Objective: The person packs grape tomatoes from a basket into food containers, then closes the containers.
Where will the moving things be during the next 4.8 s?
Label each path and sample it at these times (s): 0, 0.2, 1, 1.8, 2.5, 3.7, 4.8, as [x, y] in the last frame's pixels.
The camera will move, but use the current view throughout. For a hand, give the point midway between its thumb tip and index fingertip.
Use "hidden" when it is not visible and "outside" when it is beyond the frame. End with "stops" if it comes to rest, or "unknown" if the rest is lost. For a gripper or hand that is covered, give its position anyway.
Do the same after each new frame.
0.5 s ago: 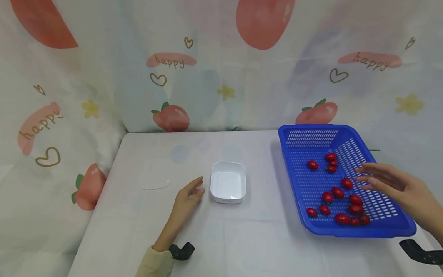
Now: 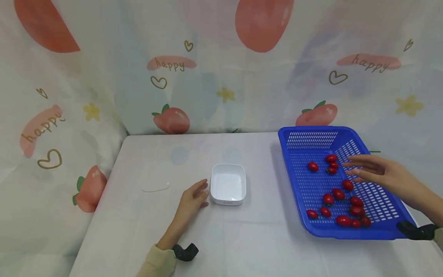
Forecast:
red grape tomato: [313, 167] [313, 167] [313, 167] [314, 166] [315, 166] [319, 159] [298, 165]
right hand: [356, 166] [351, 164] [332, 163] [324, 164] [323, 163] [327, 158] [308, 164]

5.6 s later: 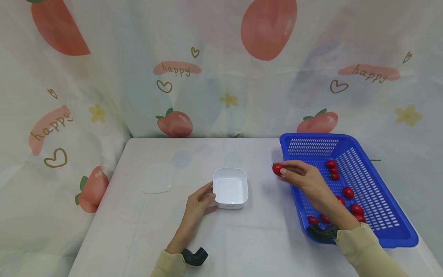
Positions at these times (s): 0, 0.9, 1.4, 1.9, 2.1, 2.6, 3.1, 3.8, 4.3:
red grape tomato: [278, 169] [245, 176] [231, 181] [223, 187] [222, 190] [220, 195] [220, 198] stops
right hand: [288, 167] [255, 174] [241, 179] [232, 186] [230, 188] [229, 194] [228, 197] [234, 188] [249, 181]

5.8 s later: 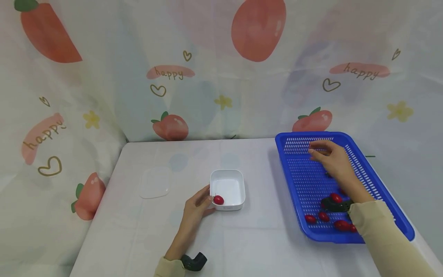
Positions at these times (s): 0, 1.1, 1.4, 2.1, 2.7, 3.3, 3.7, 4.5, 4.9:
red grape tomato: hidden hidden [327, 161] [323, 162] [323, 158] [322, 153] [314, 156] [285, 175] [269, 181]
right hand: [316, 147] [331, 155] [332, 159] [330, 163] [329, 158] [327, 154] [321, 157] [292, 173] [276, 181]

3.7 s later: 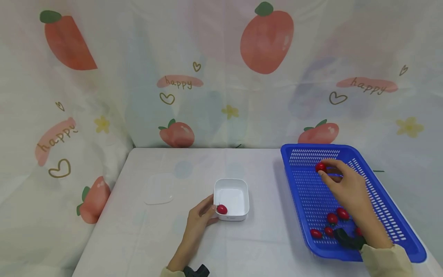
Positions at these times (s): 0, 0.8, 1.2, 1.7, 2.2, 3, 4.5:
red grape tomato: [320, 168] [290, 186] [274, 191] [256, 191] [239, 189] [224, 193] [220, 196]
right hand: [327, 168] [298, 183] [281, 191] [263, 191] [247, 187] [231, 191] [229, 194]

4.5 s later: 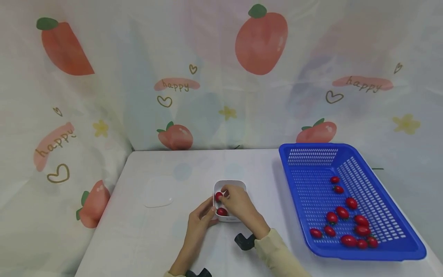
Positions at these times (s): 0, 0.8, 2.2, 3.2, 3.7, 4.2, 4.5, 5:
red grape tomato: [219, 197] [229, 195] stops
red grape tomato: [343, 212] [343, 212] [343, 212] [342, 212] [343, 214] [343, 212] [341, 209] [327, 194]
right hand: [228, 195] [239, 192] [327, 188] [346, 211] [347, 213] [347, 212] [345, 208] [333, 193]

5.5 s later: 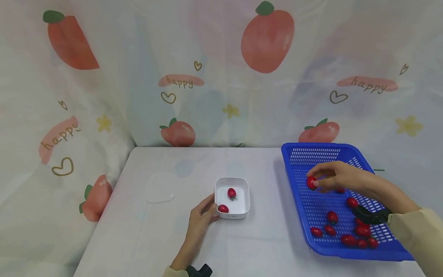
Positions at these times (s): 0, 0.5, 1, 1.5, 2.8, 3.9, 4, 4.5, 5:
red grape tomato: [312, 182] [288, 179] [264, 179] [245, 183] [219, 198] stops
right hand: [317, 182] [294, 177] [270, 179] [251, 182] [227, 197] [235, 192] [237, 191] [255, 186] [287, 178]

